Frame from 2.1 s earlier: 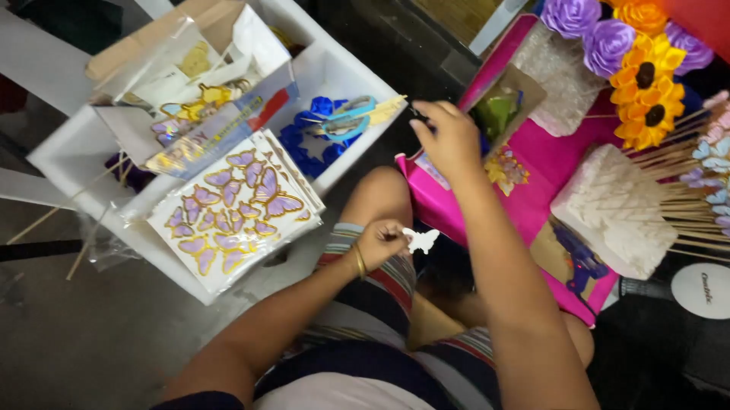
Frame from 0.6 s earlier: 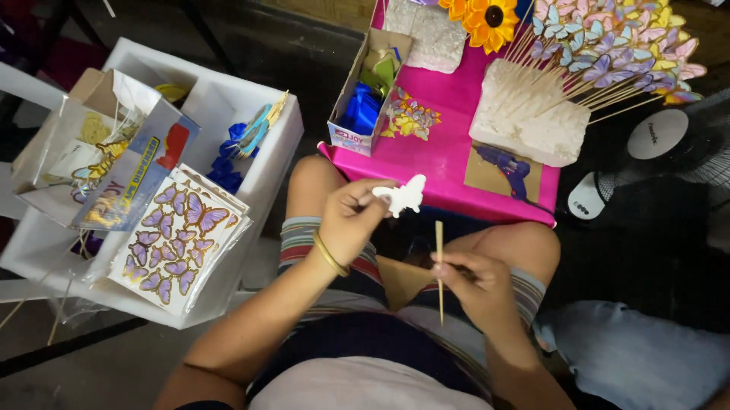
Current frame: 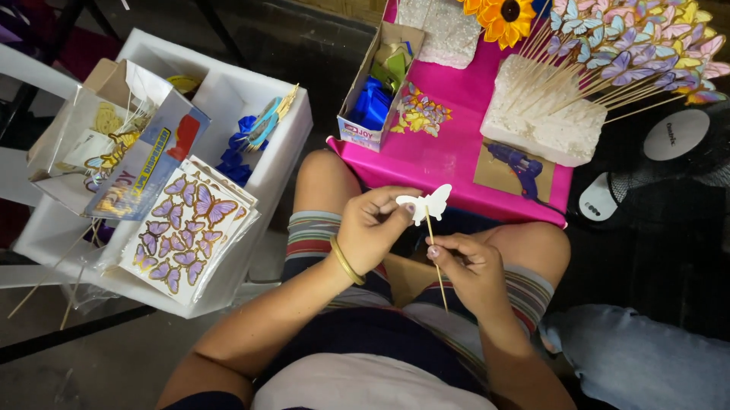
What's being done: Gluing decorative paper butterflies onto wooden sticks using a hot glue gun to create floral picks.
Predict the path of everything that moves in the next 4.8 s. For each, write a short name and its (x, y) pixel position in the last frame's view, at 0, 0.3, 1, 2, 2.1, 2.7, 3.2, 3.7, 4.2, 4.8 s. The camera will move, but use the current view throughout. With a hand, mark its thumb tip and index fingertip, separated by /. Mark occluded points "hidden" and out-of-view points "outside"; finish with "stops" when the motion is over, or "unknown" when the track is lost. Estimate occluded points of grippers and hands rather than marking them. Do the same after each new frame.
yellow paper butterfly: (425, 204) (425, 204) (516, 200) (669, 95) (666, 92) (670, 104) (661, 105) (661, 94) stops
thin wooden stick: (437, 260) (439, 259) (466, 241) (617, 113) (616, 112) (617, 119) (611, 121) (620, 111) stops
left hand: (413, 205)/(423, 187) (412, 206)/(424, 191) (436, 277)/(442, 271) (346, 238)/(338, 203) (347, 237)/(338, 202) (346, 236)/(337, 202) (345, 235)/(337, 201) (346, 229)/(322, 189) stops
right hand: (428, 247)/(426, 240) (429, 247)/(428, 240) (473, 235)/(466, 226) (589, 121)/(588, 124) (587, 120)/(586, 122) (577, 129)/(580, 131) (572, 130)/(576, 133) (564, 146)/(563, 146) (413, 129)/(417, 115) (413, 127)/(416, 113)

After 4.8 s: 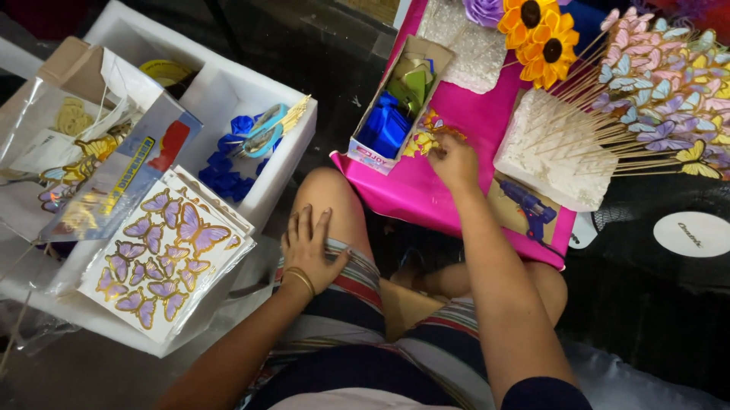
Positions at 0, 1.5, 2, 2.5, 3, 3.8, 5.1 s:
yellow paper butterfly: (436, 141) (470, 235) (479, 238) (483, 240) (466, 233) (377, 239) (377, 225)
purple hot glue gun: (528, 206) (572, 291) (529, 294) (526, 292) (537, 254) (534, 220) (534, 220)
left hand: (351, 254)/(329, 211) (460, 237)/(465, 233) (467, 241)/(469, 237) (473, 244)/(473, 240) (457, 236)/(459, 233) (368, 239)/(369, 236) (368, 225)/(369, 223)
right hand: (429, 151)/(433, 136) (553, 294)/(577, 278) (525, 301)/(535, 300) (525, 300)/(536, 300) (527, 266)/(543, 267) (482, 193)/(477, 190) (502, 353)/(508, 303)

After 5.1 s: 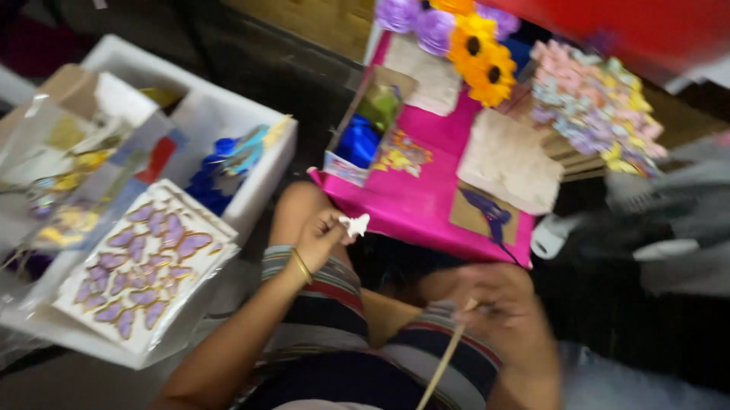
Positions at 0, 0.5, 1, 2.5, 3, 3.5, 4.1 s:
yellow paper butterfly: (355, 224) (494, 308) (494, 348) (663, 298) (638, 271) (715, 217) (661, 173)
thin wooden stick: (445, 359) (460, 325) (437, 313) (490, 308) (482, 285) (619, 209) (589, 183)
left hand: (346, 225)/(346, 223) (419, 238)/(425, 245) (426, 253)/(433, 253) (438, 353)/(442, 345) (437, 325)/(437, 323) (332, 282)/(323, 245) (322, 279)/(315, 239)
right hand: (470, 317)/(472, 273) (457, 315)/(446, 304) (433, 298)/(425, 288) (506, 298)/(489, 282) (448, 316)/(439, 301) (576, 207)/(573, 204) (565, 190)/(563, 183)

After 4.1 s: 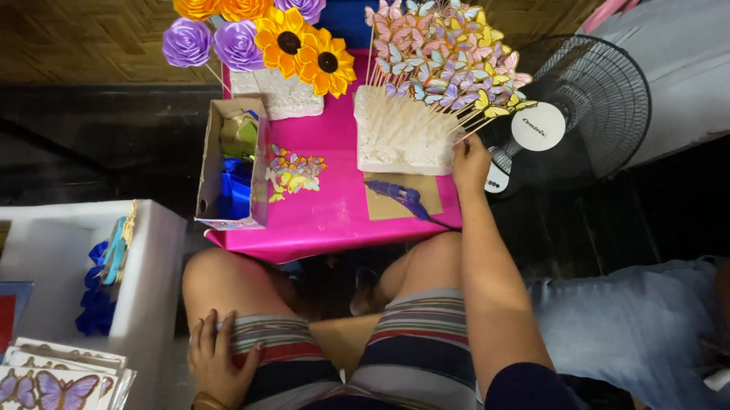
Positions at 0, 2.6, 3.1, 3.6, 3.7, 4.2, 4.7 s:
yellow paper butterfly: (518, 104) hidden hidden (505, 120) stops
purple hot glue gun: (399, 196) (399, 196) (399, 196) (399, 196) (399, 196) (399, 196) (391, 233)
translucent glue stick: hidden hidden hidden hidden (141, 236) (403, 289) (437, 228)

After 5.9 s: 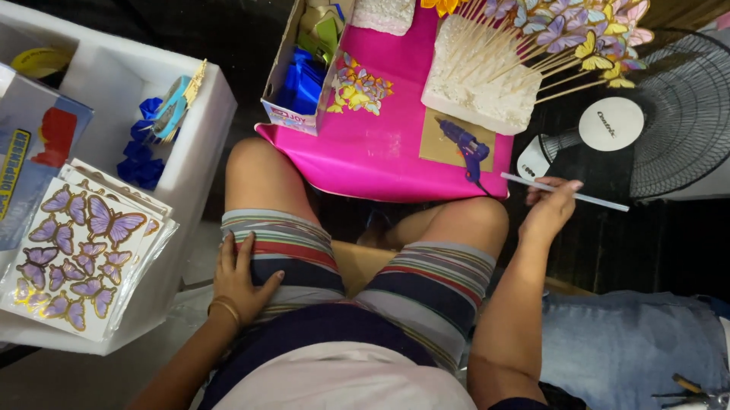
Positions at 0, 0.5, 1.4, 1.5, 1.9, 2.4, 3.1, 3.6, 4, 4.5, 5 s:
translucent glue stick: (565, 192) (536, 181) (532, 178) (527, 184) stops
white-backed paper butterfly: hidden hidden hidden hidden hidden hidden hidden hidden (376, 101) (377, 96) (393, 102)
small white-backed paper butterfly: hidden hidden hidden hidden hidden hidden hidden hidden hidden (369, 106) (352, 117)
left hand: (283, 277)/(252, 235) (282, 277)/(253, 233) (283, 276)/(253, 232) (283, 276)/(253, 232) (283, 277)/(252, 233) (284, 274)/(249, 229) (298, 248)/(278, 203) (299, 247)/(280, 204) (299, 246)/(280, 204) (300, 246)/(281, 205) (300, 223)/(285, 198)
right hand: (571, 181)/(535, 179) (537, 166)/(520, 168) (503, 163)/(505, 170) (504, 163)/(503, 174) (495, 165)/(506, 158) (500, 162)/(500, 164) (379, 129)/(382, 119) (374, 112)/(377, 105) (372, 116)/(375, 112) (386, 103)/(387, 86) (392, 112)/(397, 112)

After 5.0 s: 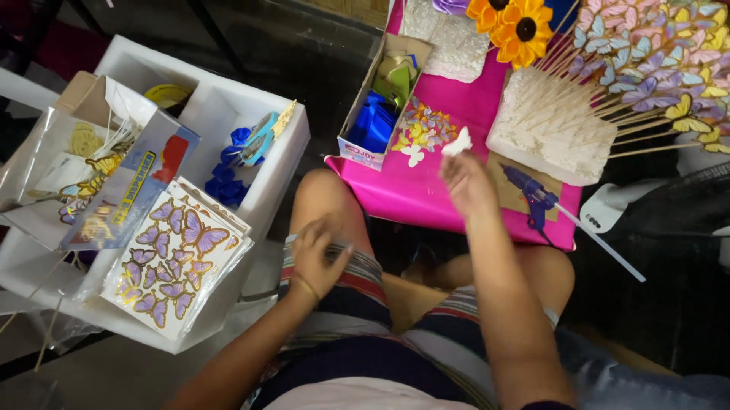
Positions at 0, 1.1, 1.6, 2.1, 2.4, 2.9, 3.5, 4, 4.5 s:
purple hot glue gun: (532, 195) (566, 212) (591, 202) (584, 219) (578, 230) (595, 218) (551, 267) (549, 265) (541, 246)
translucent glue stick: (600, 241) (639, 273) (671, 279) (601, 340) (585, 346) (650, 330) (677, 367) (674, 364) (656, 336)
white-backed paper butterfly: (457, 143) (415, 222) (468, 194) (619, 331) (599, 325) (549, 279) (483, 215) (483, 212) (479, 209)
left hand: (356, 251)/(345, 226) (407, 217)/(405, 211) (461, 196)/(463, 192) (612, 313)/(615, 310) (591, 313)/(590, 307) (533, 279)/(536, 266) (472, 215)/(473, 211) (474, 214)/(475, 210) (467, 209)/(467, 206)
right hand: (456, 153)/(460, 154) (543, 216)/(551, 216) (566, 206)/(582, 206) (560, 213)/(588, 217) (555, 217)/(577, 220) (567, 217)/(587, 223) (523, 266)/(542, 260) (521, 264)/(541, 263) (522, 247)/(540, 246)

